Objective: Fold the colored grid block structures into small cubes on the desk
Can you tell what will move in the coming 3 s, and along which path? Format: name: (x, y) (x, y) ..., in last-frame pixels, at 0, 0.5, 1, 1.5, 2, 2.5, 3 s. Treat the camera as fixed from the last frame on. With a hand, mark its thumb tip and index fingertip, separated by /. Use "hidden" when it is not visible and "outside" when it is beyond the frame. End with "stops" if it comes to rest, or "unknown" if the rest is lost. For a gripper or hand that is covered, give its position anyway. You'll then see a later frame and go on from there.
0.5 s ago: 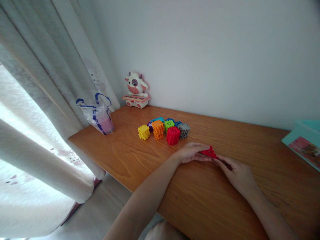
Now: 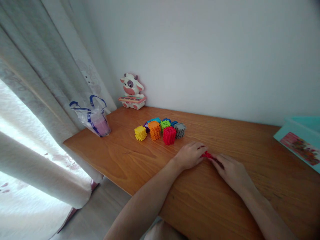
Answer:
flat red grid block piece: (208, 155) (203, 161) (155, 148) (155, 145) (156, 144) stops
left hand: (205, 156)/(208, 150) (202, 162)/(200, 161) (156, 150)/(157, 147) (154, 148)/(151, 148) (158, 146)/(157, 145) (208, 155)/(210, 152) (207, 154)/(208, 154)
right hand: (212, 159)/(208, 157) (208, 163)/(203, 161) (205, 164)/(200, 161) (206, 164)/(202, 164) (206, 163)/(202, 166) (220, 155)/(216, 154) (217, 156)/(213, 154)

